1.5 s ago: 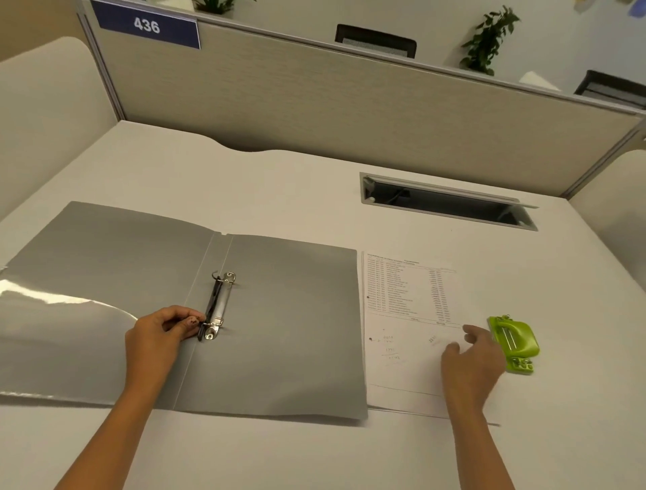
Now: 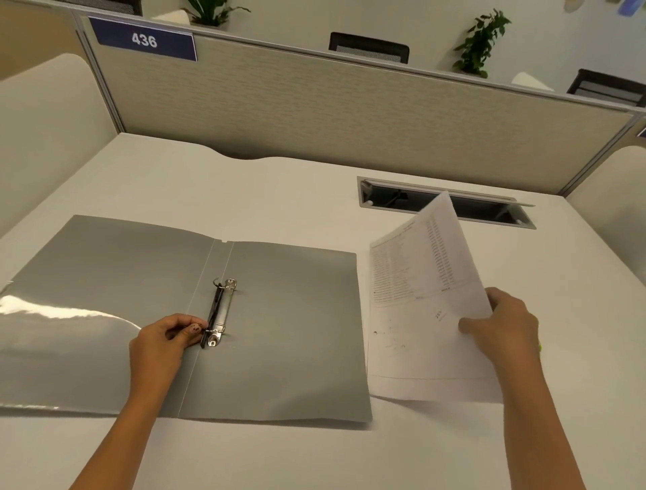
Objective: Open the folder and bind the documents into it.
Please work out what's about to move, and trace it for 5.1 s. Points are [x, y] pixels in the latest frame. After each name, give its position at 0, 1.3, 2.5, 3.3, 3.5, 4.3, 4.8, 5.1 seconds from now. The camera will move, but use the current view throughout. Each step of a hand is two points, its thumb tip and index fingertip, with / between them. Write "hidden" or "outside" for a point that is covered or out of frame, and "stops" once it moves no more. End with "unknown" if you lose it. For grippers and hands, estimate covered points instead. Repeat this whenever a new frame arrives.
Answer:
gray ring binder folder: [200, 321] [157, 317] stops
stack of punched printed documents: [429, 308] [293, 313] [297, 319] [291, 321] [292, 322] [287, 316] stops
left hand: [197, 326]/[204, 321] [217, 283]/[228, 278] [232, 285]/[234, 285] [207, 308]/[216, 329] [221, 314]/[221, 328] [216, 318]/[219, 326] [220, 320]/[225, 328] [221, 317]/[224, 325]
right hand: [464, 322]/[468, 298] [315, 323]/[326, 299] [320, 328]/[325, 309] [326, 330]/[332, 310] [326, 328]/[332, 309] [322, 320]/[329, 299] stops

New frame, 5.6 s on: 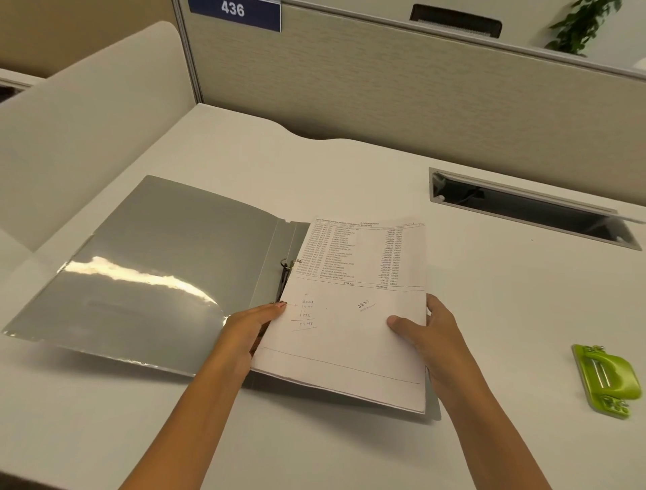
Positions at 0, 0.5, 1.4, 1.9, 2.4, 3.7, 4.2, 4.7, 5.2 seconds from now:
gray ring binder folder: [232, 291] [232, 291] [232, 291] [242, 292] [243, 293] [243, 291] [245, 294] [247, 292] [245, 286]
left hand: [287, 303]/[288, 308] [290, 306]/[287, 304] [296, 315]/[290, 309] [277, 308]/[265, 301] [276, 310]/[275, 300] [274, 308]/[277, 300] [274, 309]/[275, 300] [272, 309]/[279, 306] [275, 312]/[282, 312]
right hand: [388, 319]/[399, 294] [389, 317]/[402, 294] [397, 320]/[407, 297] [397, 326]/[409, 304] [342, 308]/[350, 280] [302, 313]/[298, 311] [300, 312]/[299, 309] [300, 312]/[303, 316] [297, 314]/[296, 307]

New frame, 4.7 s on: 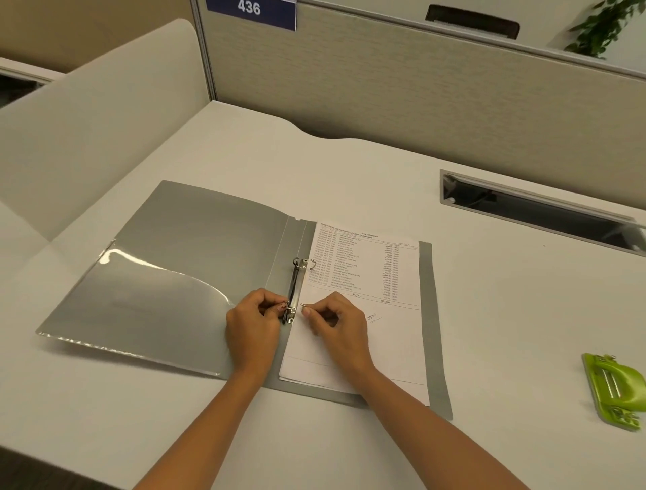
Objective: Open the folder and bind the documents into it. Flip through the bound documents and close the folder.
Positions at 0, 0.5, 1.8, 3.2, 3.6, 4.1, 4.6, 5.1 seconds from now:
gray ring binder folder: [254, 287] [253, 281] [254, 282] [256, 276] [258, 276] [260, 277] [260, 285] [266, 311]
left hand: [278, 305]/[286, 302] [281, 308]/[288, 308] [307, 278]/[298, 276] [304, 317]/[304, 255] [305, 319]/[307, 259] [307, 317]/[308, 259] [298, 291]/[291, 280] [282, 285]/[304, 291]
right hand: [306, 309]/[309, 313] [303, 311]/[302, 304] [313, 308]/[310, 303] [299, 321]/[323, 266] [300, 321]/[323, 265] [299, 317]/[323, 266] [409, 334]/[412, 315] [415, 333]/[431, 340]

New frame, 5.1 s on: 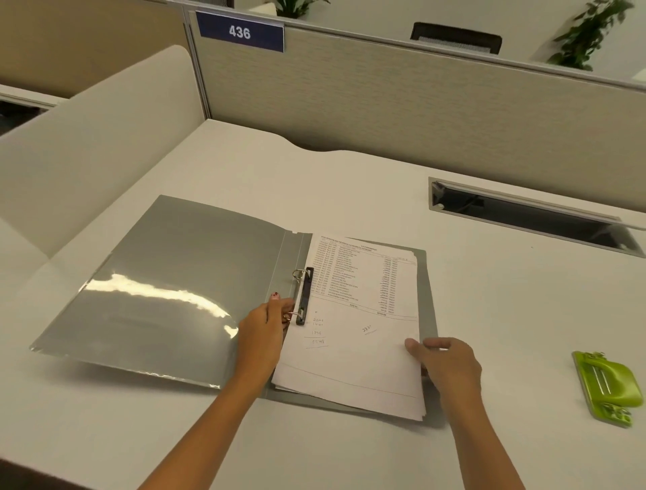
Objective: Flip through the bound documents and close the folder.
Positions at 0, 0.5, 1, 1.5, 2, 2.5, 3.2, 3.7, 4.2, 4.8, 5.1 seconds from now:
stack of punched printed documents: [358, 323] [370, 314] [351, 320] [319, 312] [314, 312] [317, 312] [310, 310] [319, 311] [317, 312] [319, 306] [275, 296]
left hand: [273, 292]/[295, 298] [278, 288]/[294, 291] [322, 209]/[319, 224] [253, 256]/[251, 256] [234, 263]/[233, 262] [236, 253]/[240, 250] [259, 245]/[245, 218] [261, 244]/[264, 252] [254, 246]/[257, 241] [255, 248]/[251, 213] [254, 220]/[275, 236]
right hand: [405, 336]/[422, 342] [435, 302]/[437, 306] [304, 259]/[305, 256] [381, 313]/[383, 301] [402, 340]/[424, 342] [442, 315]/[444, 321] [296, 263]/[312, 241] [258, 283]/[258, 270] [396, 345]/[443, 329] [367, 276]/[381, 259] [277, 273]/[280, 257]

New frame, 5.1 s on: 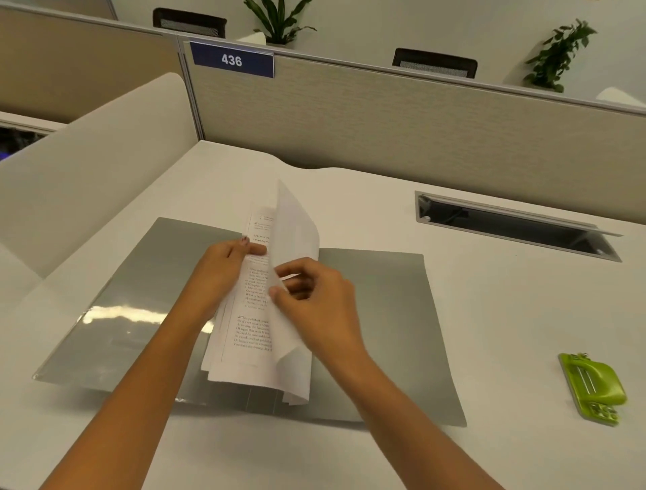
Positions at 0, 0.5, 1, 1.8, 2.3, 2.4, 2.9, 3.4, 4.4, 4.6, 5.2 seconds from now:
gray ring binder folder: [250, 323] [250, 323] [250, 323] [250, 323] [250, 323] [250, 323] [250, 323] [250, 323] [255, 318] [275, 331] [368, 305]
stack of punched printed documents: [271, 308] [264, 308] [254, 310] [325, 320] [356, 331] stops
left hand: [249, 235]/[269, 250] [253, 262]/[247, 253] [230, 273]/[221, 240] [290, 256]/[304, 238] [360, 357]/[344, 338] [361, 357]/[346, 334] [355, 345]/[349, 337] [240, 309]/[239, 289] [112, 233]/[113, 232] [156, 195]/[183, 215] [369, 309]/[371, 273]
right hand: [272, 285]/[274, 270] [302, 292]/[293, 281] [340, 325]/[358, 297] [385, 320]/[374, 303] [425, 322]/[417, 304] [401, 324]/[401, 300] [373, 338]/[387, 311] [374, 339]/[386, 313] [375, 338]/[387, 314] [378, 340]/[385, 315] [486, 311]/[469, 290]

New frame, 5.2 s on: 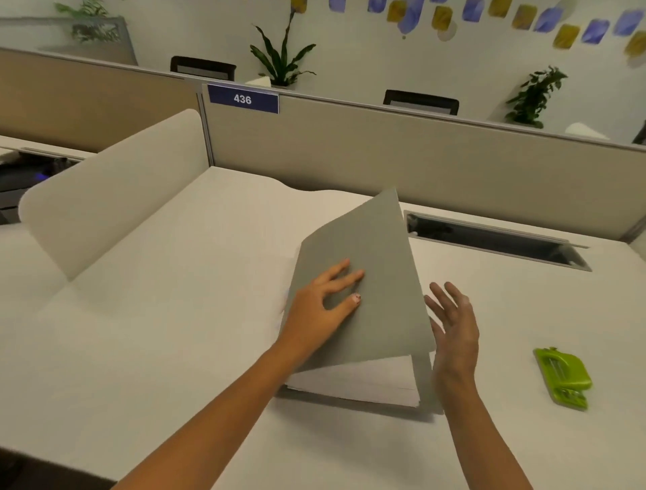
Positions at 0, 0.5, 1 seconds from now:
gray ring binder folder: [358, 293] [353, 321] [349, 329]
left hand: [359, 294]/[361, 265] [375, 325]/[370, 298] [369, 351]/[359, 323]
right hand: [458, 298]/[445, 284] [391, 331]/[404, 310] [383, 346]/[399, 329]

